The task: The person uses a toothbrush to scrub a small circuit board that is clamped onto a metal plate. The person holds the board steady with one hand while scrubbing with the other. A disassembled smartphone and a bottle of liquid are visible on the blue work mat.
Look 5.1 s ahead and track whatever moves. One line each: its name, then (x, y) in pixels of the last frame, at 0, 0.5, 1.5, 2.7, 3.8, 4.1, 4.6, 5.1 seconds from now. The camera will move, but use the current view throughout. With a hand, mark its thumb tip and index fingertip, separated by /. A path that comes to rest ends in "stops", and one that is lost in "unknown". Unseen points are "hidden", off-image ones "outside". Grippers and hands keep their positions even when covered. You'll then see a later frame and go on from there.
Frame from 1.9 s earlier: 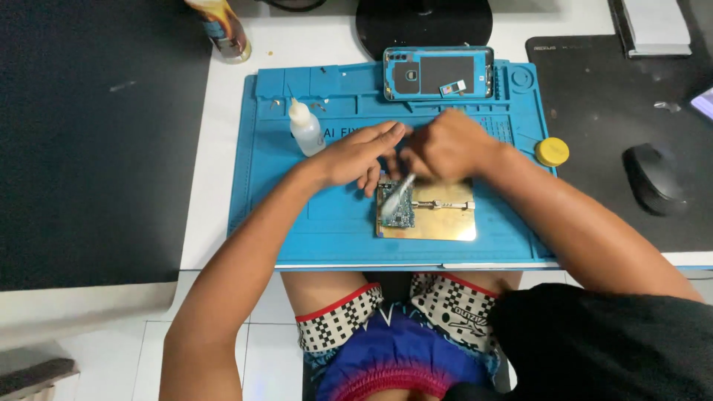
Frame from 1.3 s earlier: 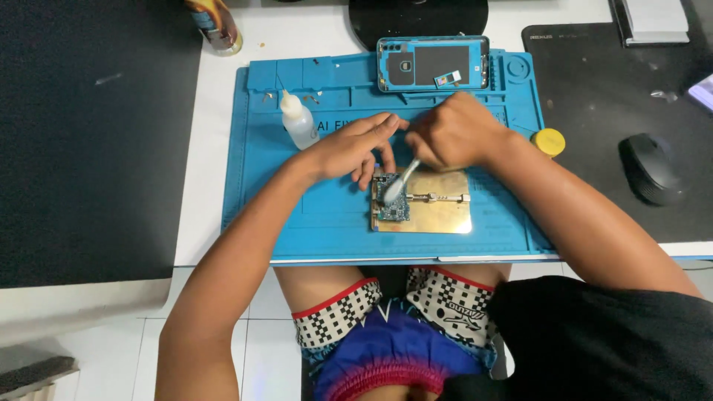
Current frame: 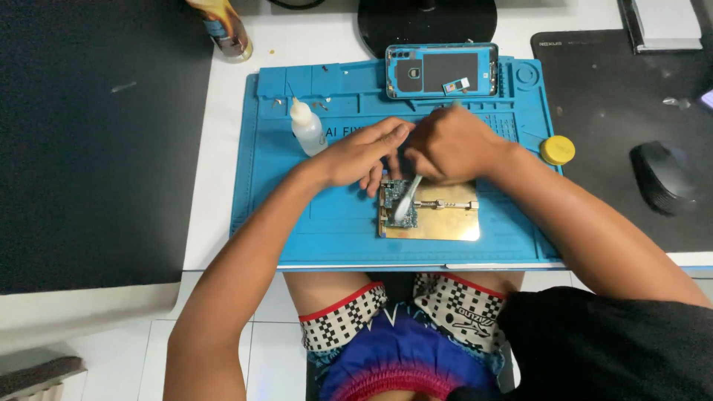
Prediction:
pale green and white toothbrush: (410, 193) (422, 171) (413, 212) (403, 212) (408, 187) (411, 170) (405, 205) (405, 195)
right hand: (407, 154)/(436, 158) (422, 130)/(456, 139) (405, 172)/(437, 174) (398, 174)/(427, 174) (413, 151)/(442, 155) (420, 137)/(445, 143) (404, 168)/(433, 171) (404, 159)/(431, 161)

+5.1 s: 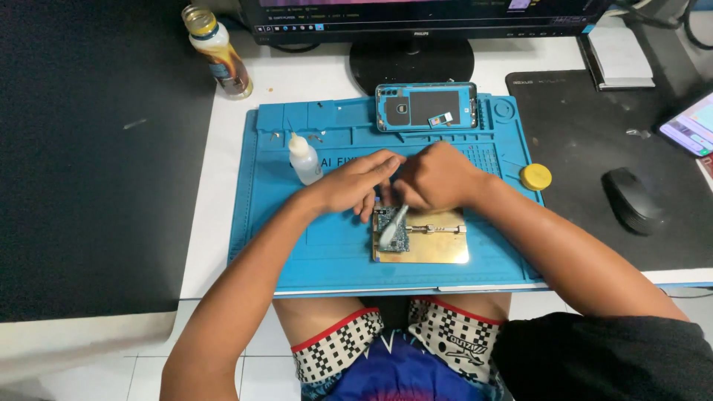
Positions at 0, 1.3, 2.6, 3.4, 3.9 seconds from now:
pale green and white toothbrush: (397, 221) (406, 196) (407, 207) (411, 197) (406, 203)
right hand: (395, 187)/(420, 188) (413, 166)/(439, 172) (411, 175)/(436, 180) (417, 165)/(445, 173) (412, 167)/(442, 179)

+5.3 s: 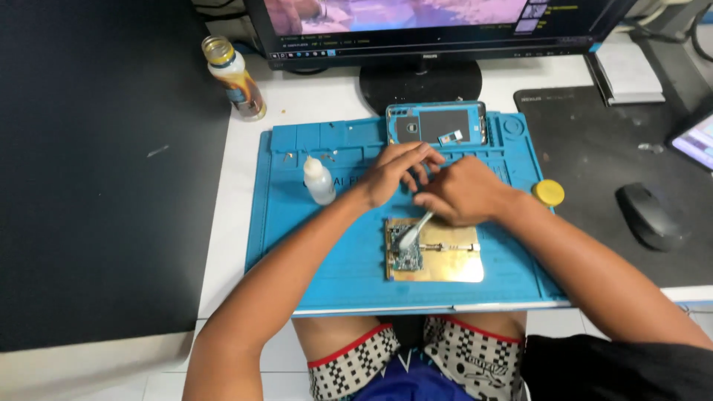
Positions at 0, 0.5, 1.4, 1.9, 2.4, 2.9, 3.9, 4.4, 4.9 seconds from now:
pale green and white toothbrush: (418, 227) (422, 225) (415, 231) (420, 240) (420, 232) (423, 225) (429, 213) (416, 249) (429, 224)
left hand: (428, 146)/(442, 159) (424, 138)/(444, 157) (431, 144)/(445, 168) (431, 144)/(445, 169) (431, 146)/(444, 169) (434, 148)/(444, 171) (444, 169)/(442, 193) (441, 170)/(438, 196) (446, 175)/(446, 189)
right hand: (417, 199)/(445, 201) (427, 195)/(440, 196) (421, 198)/(452, 206) (424, 205)/(451, 213) (423, 201)/(455, 208) (432, 195)/(462, 203) (442, 183)/(474, 195) (418, 214)/(447, 218) (437, 189)/(467, 197)

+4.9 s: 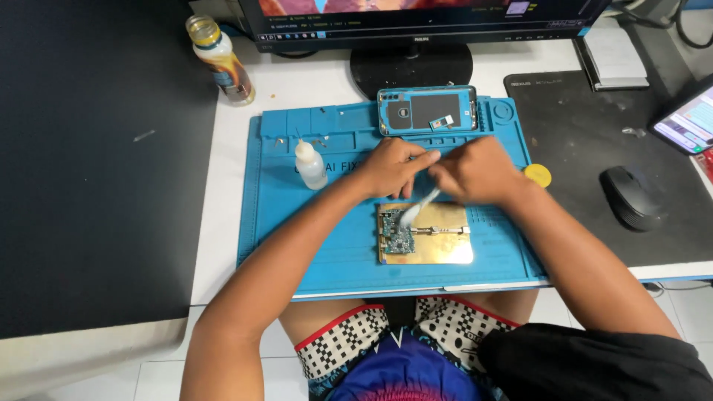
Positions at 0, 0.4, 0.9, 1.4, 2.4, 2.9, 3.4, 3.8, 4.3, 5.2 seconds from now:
pale green and white toothbrush: (421, 206) (422, 207) (415, 210) (414, 232) (417, 201) (413, 218) (405, 228) (409, 228) (418, 201) (427, 193)
left hand: (438, 158)/(438, 172) (432, 147)/(434, 169) (430, 146)/(435, 175) (432, 160)/(435, 176) (424, 158)/(436, 163) (424, 158)/(435, 162) (425, 157)/(434, 160) (425, 155)/(435, 163) (421, 148)/(435, 166) (422, 149)/(435, 165)
right hand: (429, 172)/(459, 179) (431, 174)/(457, 181) (428, 178)/(456, 187) (413, 201)/(444, 206) (429, 169)/(458, 177) (418, 184)/(448, 191) (408, 193)/(440, 199) (410, 195)/(444, 199) (429, 168)/(458, 177) (437, 164)/(474, 174)

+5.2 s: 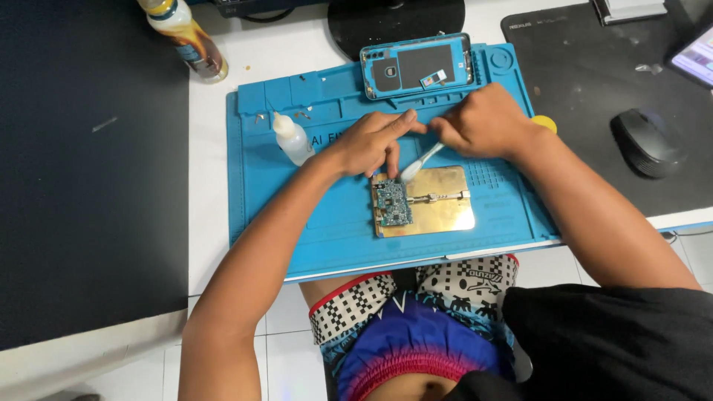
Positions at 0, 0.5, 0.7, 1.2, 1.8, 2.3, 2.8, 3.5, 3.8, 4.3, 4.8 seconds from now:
pale green and white toothbrush: (422, 160) (411, 183) (408, 169) (412, 157) (401, 211) (402, 185) (410, 161) (401, 187) (399, 207) (401, 170) (406, 174)
right hand: (431, 127)/(471, 134) (415, 146)/(455, 150) (418, 135)/(456, 142) (427, 125)/(465, 138) (396, 170)/(435, 175) (408, 149)/(449, 154) (423, 127)/(463, 141) (405, 151)/(446, 157) (401, 168)/(436, 171) (414, 135)/(453, 147) (417, 138)/(457, 147)

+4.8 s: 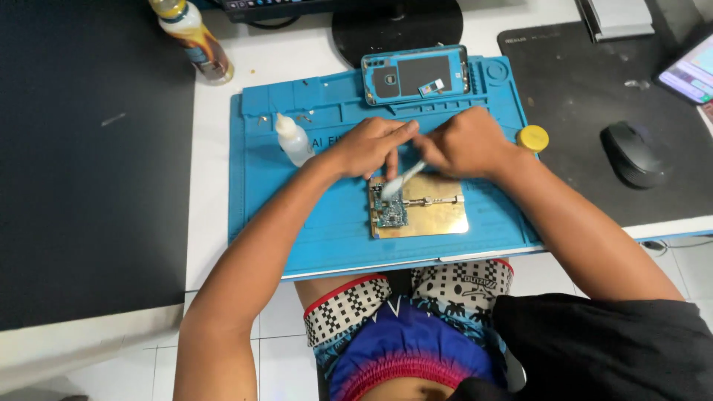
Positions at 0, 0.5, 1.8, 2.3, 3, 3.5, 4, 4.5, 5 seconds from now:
pale green and white toothbrush: (404, 178) (391, 214) (399, 165) (398, 187) (407, 166) (381, 215) (382, 186) (384, 169) (400, 153)
left hand: (418, 127)/(426, 140) (417, 126)/(427, 137) (416, 129)/(422, 139) (419, 131)/(425, 143) (420, 127)/(426, 136) (381, 144)/(395, 151) (369, 123)/(373, 129) (382, 122)/(386, 123) (403, 116)/(414, 119)
right hand: (416, 143)/(454, 153) (393, 177)/(424, 179) (413, 135)/(448, 146) (407, 152)/(445, 162) (422, 133)/(459, 146) (379, 186)/(383, 181) (383, 160)/(400, 153) (395, 136)/(409, 136) (412, 119)/(445, 132)

